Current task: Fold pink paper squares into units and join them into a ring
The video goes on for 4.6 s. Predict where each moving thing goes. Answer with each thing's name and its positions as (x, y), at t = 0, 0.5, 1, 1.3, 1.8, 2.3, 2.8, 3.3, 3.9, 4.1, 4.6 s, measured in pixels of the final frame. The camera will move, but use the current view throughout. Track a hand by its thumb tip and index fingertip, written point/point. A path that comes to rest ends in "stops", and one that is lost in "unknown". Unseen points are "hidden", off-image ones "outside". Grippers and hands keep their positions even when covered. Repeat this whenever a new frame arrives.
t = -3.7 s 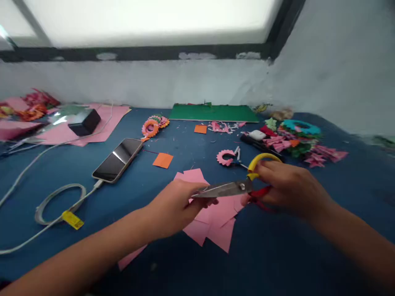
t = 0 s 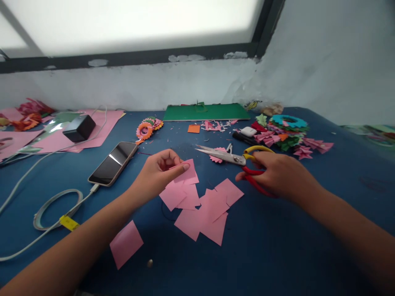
scissors with yellow and red handles: (239, 160) (239, 161) (253, 150) (254, 148) (243, 161) (246, 160) (248, 162) stops
pink paper square: hidden hidden (214, 197) (203, 183) (189, 167) (187, 168) (187, 164) (187, 170) stops
left hand: (188, 163)/(177, 169) (222, 219)/(214, 190) (218, 194)/(213, 189) (210, 184)/(201, 184) (195, 163)/(196, 174) (193, 167)/(202, 167) (192, 166)/(200, 167) (192, 167)/(203, 167) stops
right hand: (237, 170)/(259, 171) (236, 170)/(259, 171) (246, 161)/(266, 160) (248, 160)/(272, 161) (238, 167)/(256, 164) (240, 165)/(259, 157) (239, 168)/(262, 159) (239, 168)/(263, 158) (242, 167)/(263, 160) (242, 166)/(266, 159) (242, 167)/(265, 154)

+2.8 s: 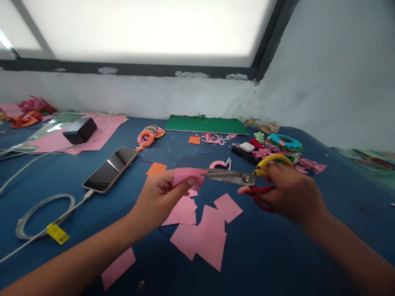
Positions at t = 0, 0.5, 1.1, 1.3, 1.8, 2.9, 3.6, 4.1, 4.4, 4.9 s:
scissors with yellow and red handles: (248, 178) (248, 179) (249, 180) (250, 179) (250, 180) (246, 183) (245, 184) (241, 187) stops
pink paper square: (189, 178) (189, 184) (189, 184) (189, 184) (190, 185) (189, 188) (191, 190) (191, 192) (192, 193) (192, 195)
left hand: (194, 180)/(202, 182) (195, 181)/(206, 182) (193, 182)/(205, 184) (192, 183)/(204, 184) (194, 184)/(205, 183) (194, 187)/(206, 189) (197, 188)/(206, 193) (200, 191)/(207, 200) (200, 192)/(207, 199) (201, 192)/(207, 203)
right hand: (240, 185)/(261, 177) (240, 185)/(262, 176) (242, 184)/(263, 178) (243, 183)/(266, 178) (242, 184)/(265, 172) (241, 188)/(261, 180) (239, 189)/(260, 178) (237, 191)/(256, 184) (235, 194)/(256, 188) (237, 198)/(255, 187)

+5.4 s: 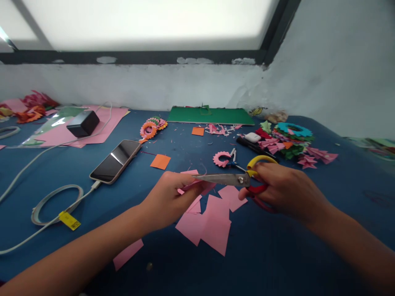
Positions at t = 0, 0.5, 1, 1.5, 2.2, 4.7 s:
scissors with yellow and red handles: (243, 180) (268, 149) (323, 152) (367, 131) hidden (270, 163)
pink paper square: (197, 186) (196, 180) (184, 200) hidden hidden hidden
turquoise paper ring: (294, 130) (294, 130) (294, 130) hidden hidden (287, 125)
left hand: (208, 183)/(216, 191) (205, 183)/(198, 191) (164, 202)/(166, 175) (182, 224)/(178, 181) (196, 189)/(190, 166) (195, 191)/(192, 173)
right hand: (239, 185)/(259, 183) (258, 159)/(280, 159) (330, 155)/(336, 152) (362, 141)/(372, 136) unknown

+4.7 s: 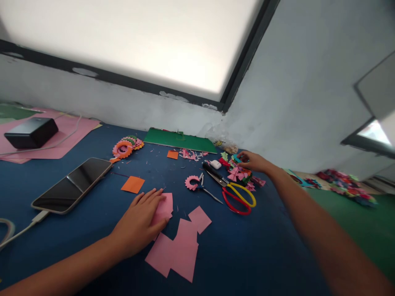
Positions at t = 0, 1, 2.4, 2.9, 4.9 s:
left hand: (168, 216)/(166, 197) (168, 216)/(167, 197) (164, 215)/(164, 193) (164, 215)/(163, 193) (218, 258)/(215, 225)
right hand: (237, 160)/(236, 157) (246, 172)/(248, 170) (250, 180)/(252, 176) (253, 180)/(254, 177) unknown

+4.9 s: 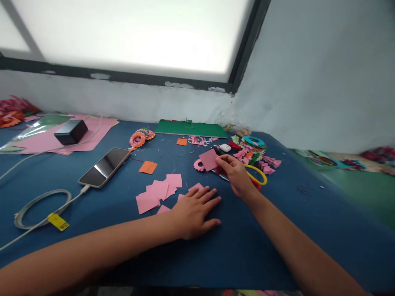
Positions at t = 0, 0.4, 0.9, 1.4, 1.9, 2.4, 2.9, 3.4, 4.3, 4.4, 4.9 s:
pink paper square: hidden (193, 185) (192, 193) stops
left hand: (223, 223)/(223, 198) (180, 204)/(186, 189) (186, 189)/(185, 187) (182, 189)/(188, 193) (183, 192)/(187, 198) (184, 193)/(186, 199) (185, 194)/(188, 198) (186, 197)/(189, 200) (188, 196)/(189, 193) (191, 195)/(190, 189) (190, 195)/(187, 189)

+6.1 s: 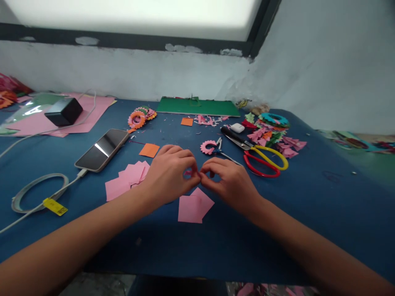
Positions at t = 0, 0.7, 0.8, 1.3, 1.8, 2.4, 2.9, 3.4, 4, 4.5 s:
pink paper square: (199, 175) (202, 170) (204, 168) (201, 170) (201, 172) (207, 168) (207, 172) (205, 178) (197, 164) (200, 162)
left hand: (196, 172)/(194, 175) (202, 168)/(202, 169) (200, 166)/(201, 165) (193, 168)/(195, 168) (191, 170)/(193, 170) (189, 156)/(187, 162) (206, 170)/(207, 166) (211, 180)/(209, 182) (206, 161)/(196, 167) (203, 165)/(203, 168)
right hand: (201, 174)/(201, 179) (206, 169)/(205, 171) (207, 168)/(207, 170) (207, 169)/(207, 171) (205, 171)/(206, 174) (211, 162)/(209, 167) (207, 166)/(207, 166) (207, 162)/(209, 155) (246, 156)/(247, 152) (250, 155)/(251, 151)

